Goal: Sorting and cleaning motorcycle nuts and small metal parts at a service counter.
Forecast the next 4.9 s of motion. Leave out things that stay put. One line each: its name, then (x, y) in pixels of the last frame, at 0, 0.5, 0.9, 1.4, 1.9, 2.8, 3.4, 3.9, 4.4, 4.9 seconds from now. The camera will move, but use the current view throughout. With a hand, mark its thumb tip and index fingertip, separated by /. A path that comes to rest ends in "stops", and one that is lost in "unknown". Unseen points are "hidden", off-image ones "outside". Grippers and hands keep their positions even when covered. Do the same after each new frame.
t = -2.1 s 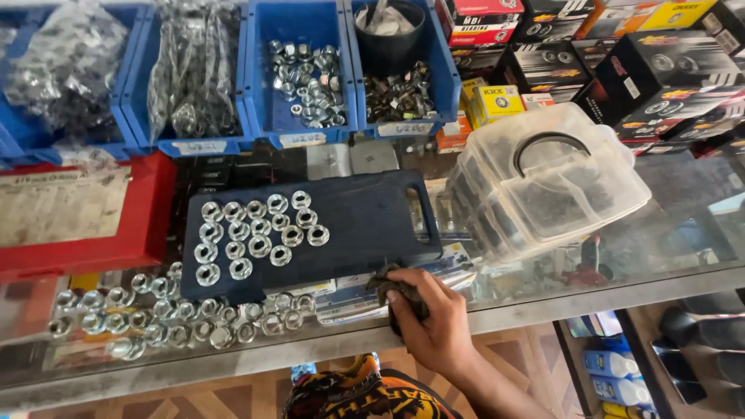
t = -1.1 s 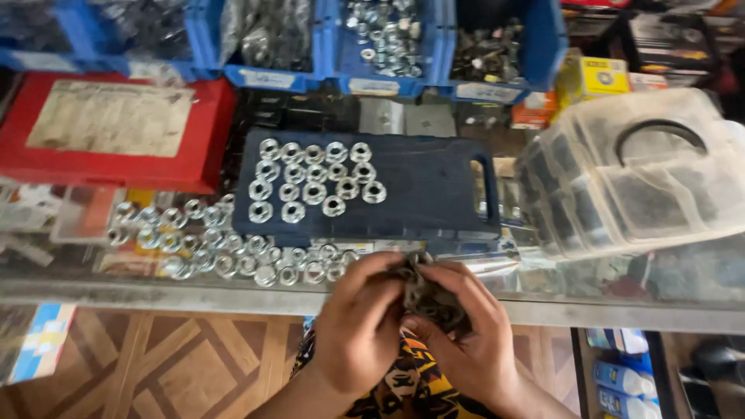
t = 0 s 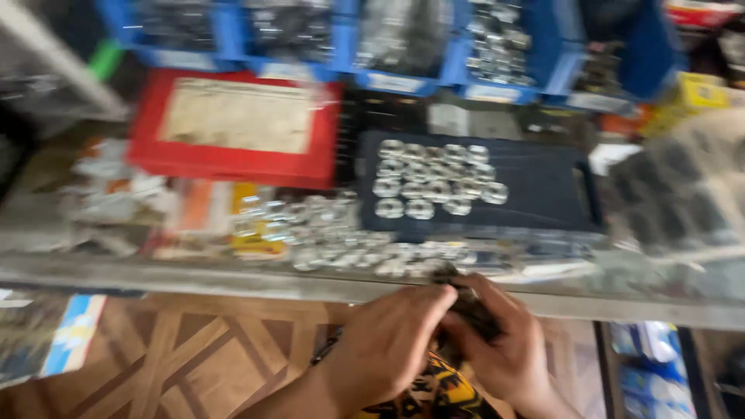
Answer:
dark gray cleaning rag: (468, 310) (414, 316) (541, 295) (528, 282) (618, 161) (592, 124) (565, 87) (494, 294) (503, 271) (446, 283)
silver flange nut: (435, 263) (310, 243) (220, 229) (236, 217) (243, 215) (254, 213) stops
silver flange nut: hidden hidden hidden hidden hidden hidden (518, 90) (460, 277) (431, 264) (432, 261)
left hand: (433, 318)/(442, 286) (242, 300)/(232, 280) (226, 234)/(211, 230) (251, 223)/(238, 203) (226, 211)/(207, 194) unknown
right hand: (445, 317)/(446, 283) (405, 305)/(412, 296) (540, 281)/(540, 283) (525, 267)/(526, 272) (589, 196)/(599, 206) (514, 65)/(509, 55) (526, 96)/(552, 91) (462, 291)/(484, 264) (513, 245)/(509, 252) (450, 280)/(443, 247)

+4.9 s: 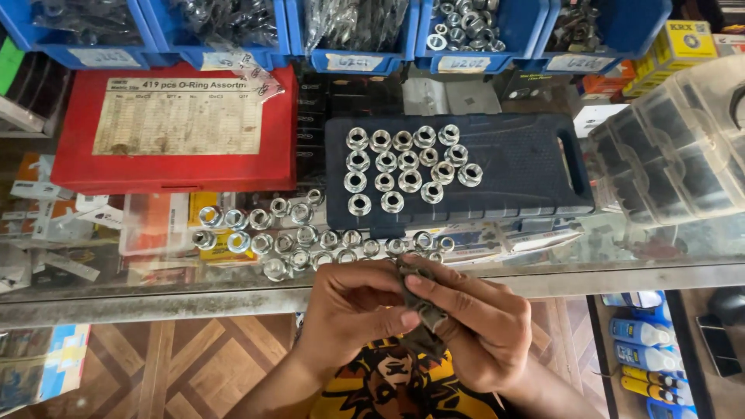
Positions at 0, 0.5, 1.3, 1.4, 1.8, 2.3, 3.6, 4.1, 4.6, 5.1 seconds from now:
dark gray cleaning rag: (424, 312) (457, 285) (434, 293) (439, 292) (437, 304) (484, 282) (541, 243) (543, 242) (538, 240) (507, 262)
silver flange nut: (408, 282) (408, 280) (401, 276) (383, 274) (397, 295) (300, 270) hidden hidden hidden (254, 263)
silver flange nut: hidden hidden hidden hidden hidden hidden hidden hidden (570, 52) (419, 266)
left hand: (410, 315)/(411, 295) (406, 298)/(405, 263) (391, 299)/(393, 262) (370, 293)/(376, 261) (390, 312)/(393, 286) (306, 292)/(296, 267) (460, 29)/(464, 19) (444, 38)/(447, 35) (577, 36)/(573, 27) (412, 285)/(415, 248)
right hand: (429, 305)/(417, 272) (480, 272)/(462, 241) (439, 283)/(446, 254) (449, 283)/(461, 252) (410, 305)/(423, 281) (508, 251)/(511, 241) (524, 228)/(534, 223) (528, 228)/(537, 226) (521, 227)/(532, 217) (522, 262)/(535, 229)

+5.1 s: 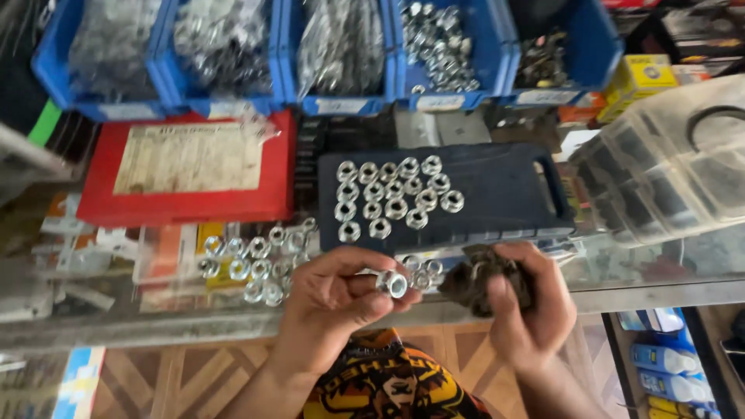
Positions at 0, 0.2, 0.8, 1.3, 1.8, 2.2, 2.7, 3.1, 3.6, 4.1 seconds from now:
dark gray cleaning rag: (483, 280) (416, 321) (427, 326) (431, 314) (529, 257) (513, 255) (496, 260) (503, 260) (504, 255) (505, 251)
silver flange nut: (393, 284) (392, 307) (380, 312) (386, 335) (185, 284) (210, 280) hidden hidden hidden hidden
left hand: (387, 301)/(391, 267) (396, 334)/(396, 305) (385, 324)/(381, 299) (390, 346)/(385, 324) (214, 287)/(190, 274) (231, 288)/(214, 267) (430, 115)/(436, 74) (426, 46)/(437, 35) (416, 50)/(429, 38) (426, 69)/(421, 51)
right hand: (497, 280)/(507, 249) (417, 329)/(423, 295) (454, 342)/(423, 308) (427, 304)/(430, 292) (542, 238)/(546, 233) (508, 236)/(514, 226) (480, 247)/(489, 228) (486, 247)/(495, 235) (488, 246)/(494, 233) (489, 241)/(496, 229)

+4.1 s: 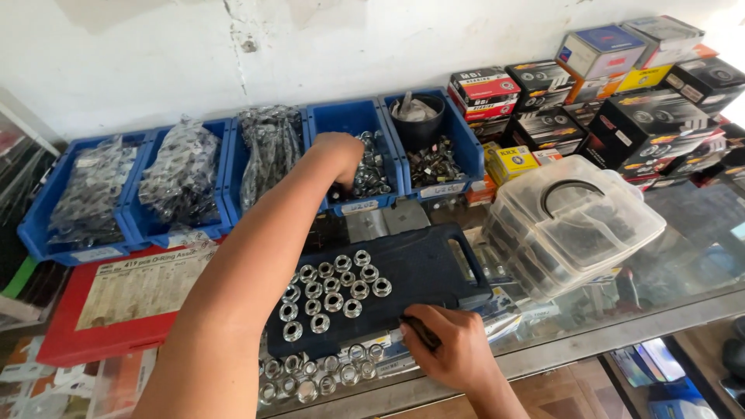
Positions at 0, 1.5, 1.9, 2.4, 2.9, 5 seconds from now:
dark gray cleaning rag: (421, 333) (418, 337) (408, 346) (333, 395) outside hidden
silver flange nut: hidden hidden (206, 312) (299, 400) hidden hidden
silver flange nut: hidden hidden (180, 335) (270, 409) hidden hidden
left hand: (345, 184)/(339, 171) (204, 188)/(207, 183) (170, 318)/(183, 304) (283, 402)/(293, 384) outside unknown
right hand: (406, 326)/(409, 314) (398, 333)/(402, 310) (395, 334)/(397, 318) (346, 389)/(368, 344) outside/(347, 404) unknown

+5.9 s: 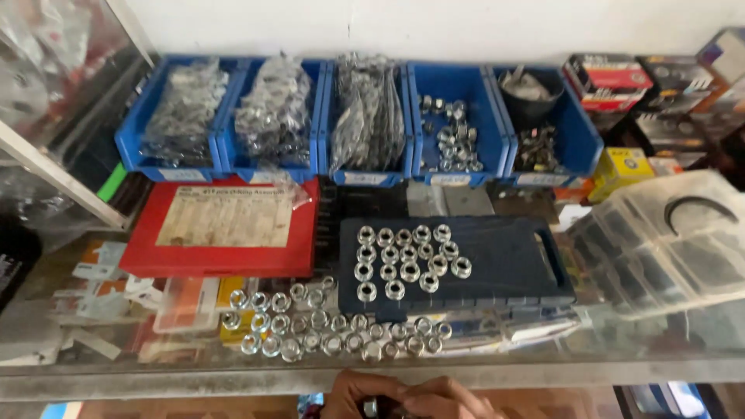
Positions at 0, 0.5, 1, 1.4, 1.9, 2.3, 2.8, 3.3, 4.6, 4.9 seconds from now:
dark gray cleaning rag: hidden (487, 397) outside outside outside outside outside (507, 386) (542, 375) (567, 334)
silver flange nut: hidden (260, 339) (241, 326) (230, 323) stops
silver flange nut: hidden hidden hidden hidden (303, 399) (347, 403) (406, 408) (470, 414) (510, 399) (269, 333)
silver flange nut: hidden (220, 360) (238, 387) (253, 411) outside outside (371, 414) (425, 399) (472, 412) (392, 389)
right hand: outside/(424, 414) (488, 383)/(488, 361) (406, 411)/(409, 389) outside/(355, 397) outside/(362, 399) outside/(302, 416) outside/(402, 394) (545, 360)/(517, 356) (522, 379)/(530, 350) (543, 331)/(558, 312)

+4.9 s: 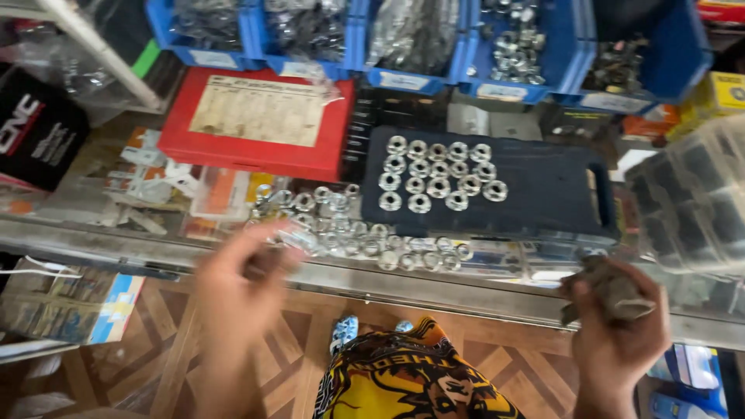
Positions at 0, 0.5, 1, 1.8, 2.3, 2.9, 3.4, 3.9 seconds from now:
dark gray cleaning rag: (608, 291) (585, 273) (550, 330) (279, 319) (330, 323) (279, 339) (305, 324) (560, 322)
silver flange nut: (291, 240) (232, 182) stops
silver flange nut: (407, 312) (283, 257) (166, 205) (273, 305) hidden hidden (242, 289) (191, 212)
left hand: (301, 254)/(293, 229) (236, 194)/(232, 170) (184, 209)/(186, 178) (268, 315)/(270, 286) (269, 332)/(261, 312) (272, 314)/(269, 320) (231, 296)/(224, 300) (195, 222)/(183, 216)
right hand: (580, 283)/(603, 267) (562, 266)/(582, 255) (537, 317)/(559, 307) (264, 332)/(270, 289) (324, 317)/(337, 295) (275, 337)/(288, 317) (309, 321)/(312, 298) (579, 334)/(566, 304)

